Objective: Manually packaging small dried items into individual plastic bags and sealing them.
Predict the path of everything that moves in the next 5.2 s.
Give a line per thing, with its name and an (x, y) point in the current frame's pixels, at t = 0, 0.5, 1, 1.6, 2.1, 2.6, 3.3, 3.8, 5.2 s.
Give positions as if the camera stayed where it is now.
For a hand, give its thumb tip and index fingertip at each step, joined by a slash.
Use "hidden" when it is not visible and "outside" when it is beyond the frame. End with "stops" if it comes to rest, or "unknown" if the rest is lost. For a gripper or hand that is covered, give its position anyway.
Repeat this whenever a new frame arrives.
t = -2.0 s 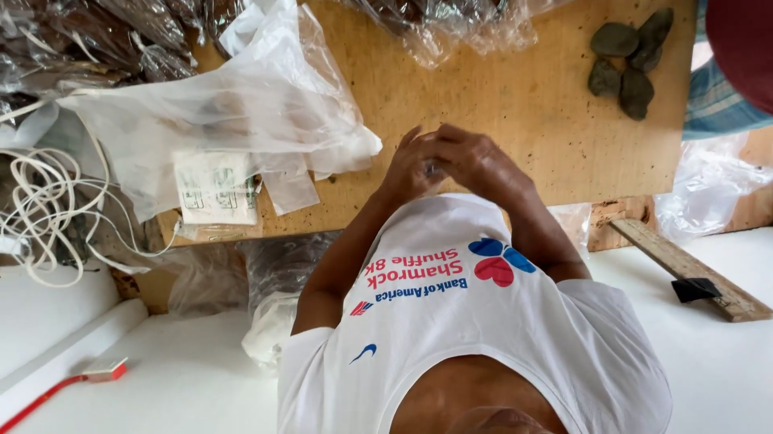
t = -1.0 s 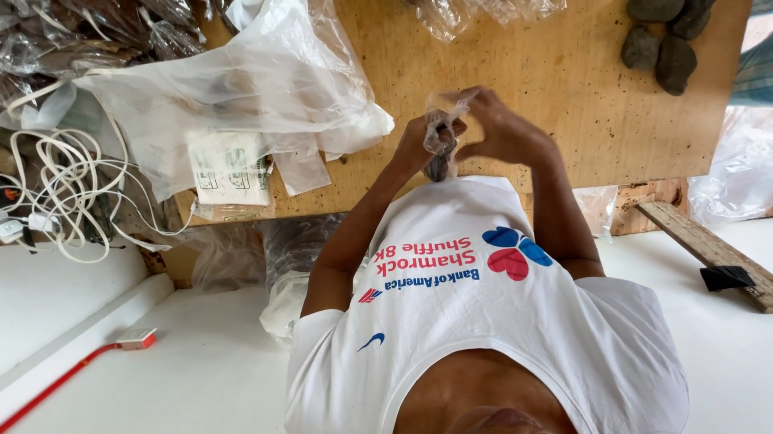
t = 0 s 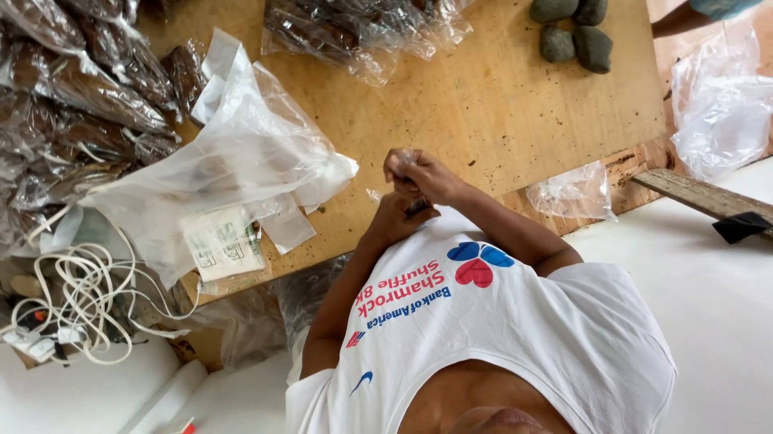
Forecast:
small clear bag of dried brown leaves: (414, 203) (406, 200) (418, 196) (414, 210) (392, 202) (415, 146) (419, 86) (399, 139) (446, 195)
left hand: (436, 217)/(428, 213) (427, 213)/(417, 205) (425, 199)/(424, 188) (419, 198)/(419, 205) (403, 189)/(394, 186) (400, 169)/(402, 166) (393, 135)/(387, 137) (400, 157)/(396, 157) (435, 184)/(433, 184)
right hand: (394, 158)/(389, 178) (401, 226)/(383, 194) (415, 181)/(408, 185) (424, 164)/(421, 165) (419, 162)/(418, 158) (443, 157)/(437, 153) (405, 145)/(401, 146) (406, 168)/(400, 172) (442, 188)/(445, 176)

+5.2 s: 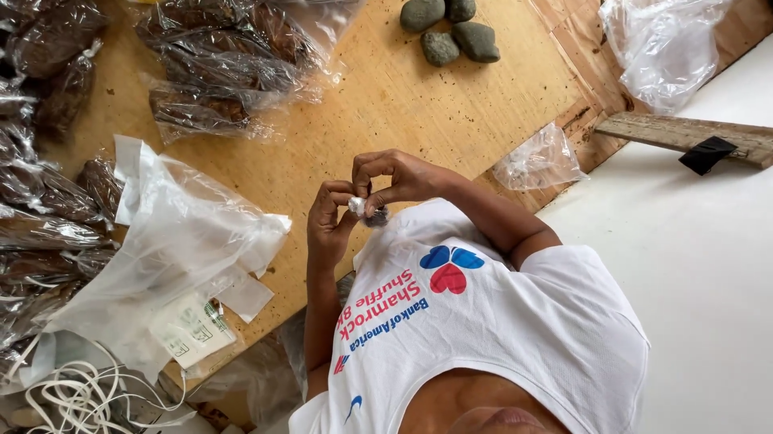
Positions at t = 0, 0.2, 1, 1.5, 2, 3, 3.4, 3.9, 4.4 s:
small clear bag of dried brown leaves: (373, 215) (370, 215) (359, 234) (348, 234) (349, 235) (318, 184) (333, 177) (340, 179) (337, 151)
left hand: (360, 208)/(360, 207) (360, 203)/(365, 203) (346, 191)/(345, 201) (337, 191)/(331, 185) (341, 190)/(334, 173) (280, 161)/(272, 148) (286, 157)/(283, 152) (291, 156)/(297, 153) (294, 123)/(285, 119)
right hand: (365, 211)/(365, 198) (367, 205)/(369, 197) (355, 190)/(347, 187) (347, 179)/(347, 178) (350, 169)/(351, 170) (323, 197)/(294, 161) (340, 182)/(314, 166) (340, 193)/(330, 182) (369, 119)/(323, 144)

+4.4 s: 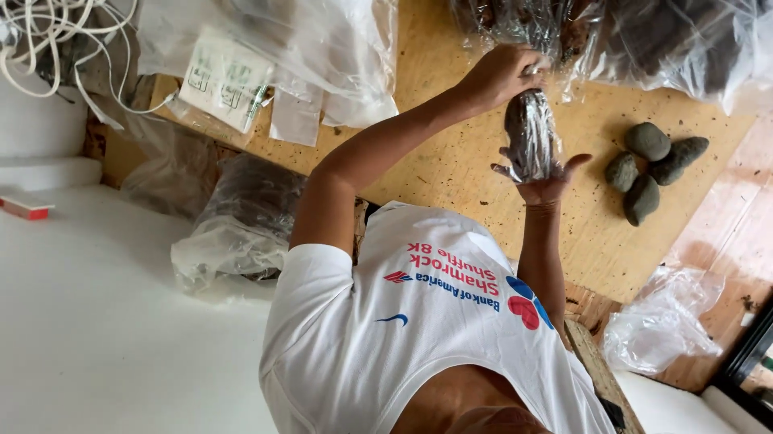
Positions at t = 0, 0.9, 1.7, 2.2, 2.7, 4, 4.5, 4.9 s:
small clear bag of dried brown leaves: (531, 135) (555, 118) hidden hidden hidden hidden hidden hidden
left hand: (542, 80)/(542, 69) (549, 117)/(560, 91) unknown
right hand: (590, 154)/(531, 118) (585, 127)/(573, 118) (483, 138)/(495, 117) (477, 128)/(489, 110) (474, 119)/(486, 103) (461, 81)/(459, 71) (453, 126)/(460, 96) (500, 153)/(505, 129)

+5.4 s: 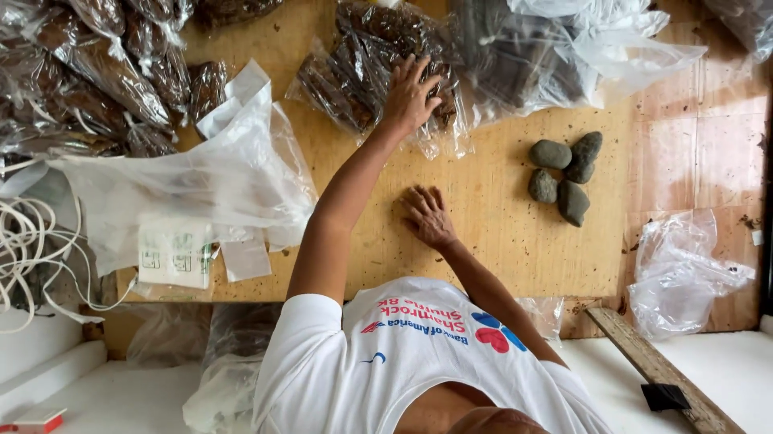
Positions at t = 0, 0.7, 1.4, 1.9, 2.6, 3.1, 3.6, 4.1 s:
small clear bag of dried brown leaves: (399, 36) (399, 36) (419, 109) (428, 203) (439, 242) (442, 250) (446, 262) (418, 231)
left hand: (437, 97)/(437, 77) (438, 125)/(432, 96) (400, 93)/(403, 85) (404, 196)/(411, 187) (443, 285)/(449, 204) (455, 272)/(452, 258) (445, 284)/(436, 290) (374, 186)/(384, 217)
right hand: (400, 217)/(399, 194) (400, 224)/(399, 203) (431, 178)/(445, 160) (454, 193)/(458, 189) (433, 243)/(433, 237) (443, 245)/(446, 248) (438, 245)/(444, 243) (406, 272)/(417, 201)

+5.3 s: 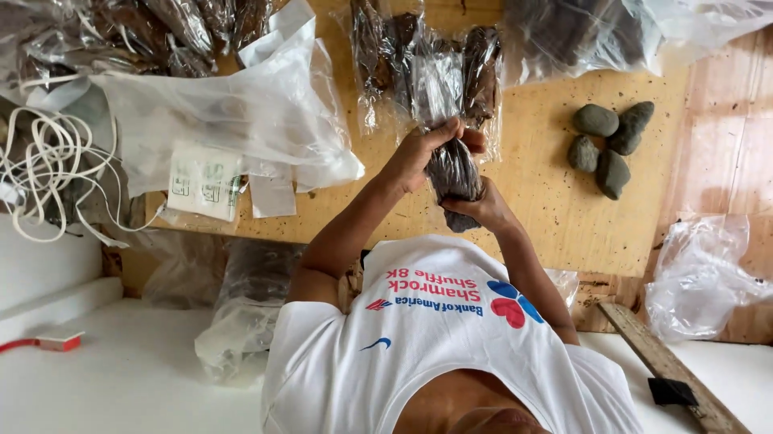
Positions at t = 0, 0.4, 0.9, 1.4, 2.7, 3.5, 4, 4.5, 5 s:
small clear bag of dried brown leaves: (454, 178) (430, 215) (455, 227) (437, 224) (382, 199) (476, 198) (532, 126) (481, 154) (448, 222)
left hand: (456, 119)/(461, 139) (465, 191)/(459, 217) (470, 218)/(461, 250) (453, 213)/(446, 236) (441, 222)/(432, 218) (459, 166)/(459, 162) (451, 124)/(447, 132) (443, 161)/(443, 160) (425, 201)/(417, 195)
right hand: (442, 206)/(447, 194) (474, 234)/(461, 179) (488, 178)/(474, 190) (488, 173)/(476, 176) (463, 216)/(468, 221) (475, 159)/(468, 164) (458, 149)/(446, 156) (442, 171)/(444, 166) (468, 198)/(456, 196)

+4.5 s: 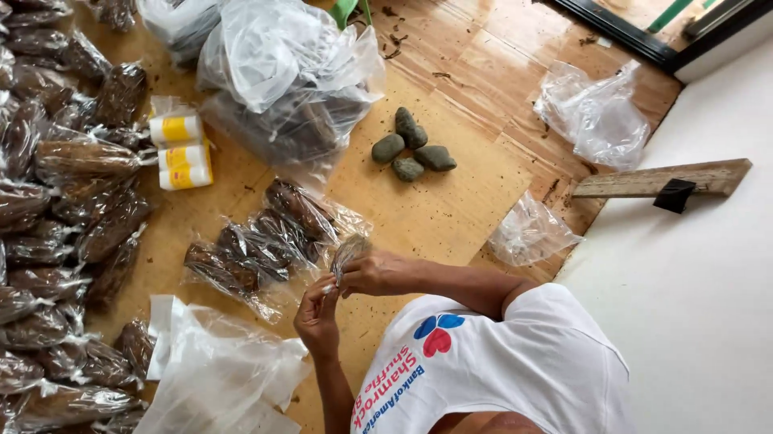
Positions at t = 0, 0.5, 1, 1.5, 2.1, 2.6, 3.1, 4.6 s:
small clear bag of dried brown leaves: (351, 256) (387, 310) (370, 302) (380, 305) (393, 275) (407, 288) (411, 285) (369, 271)
left hand: (337, 288)/(336, 288) (370, 308)/(361, 311) (355, 300)/(352, 301) (369, 310)/(365, 307) (361, 267)/(365, 267) (384, 244)/(383, 239) (414, 248)/(415, 245) (347, 251)/(346, 252)
right hand: (344, 293)/(343, 288) (362, 301)/(360, 304) (357, 294)/(351, 291) (373, 308)/(365, 299) (372, 268)/(368, 262) (398, 245)/(392, 240) (418, 245)/(416, 243) (371, 299)/(352, 249)

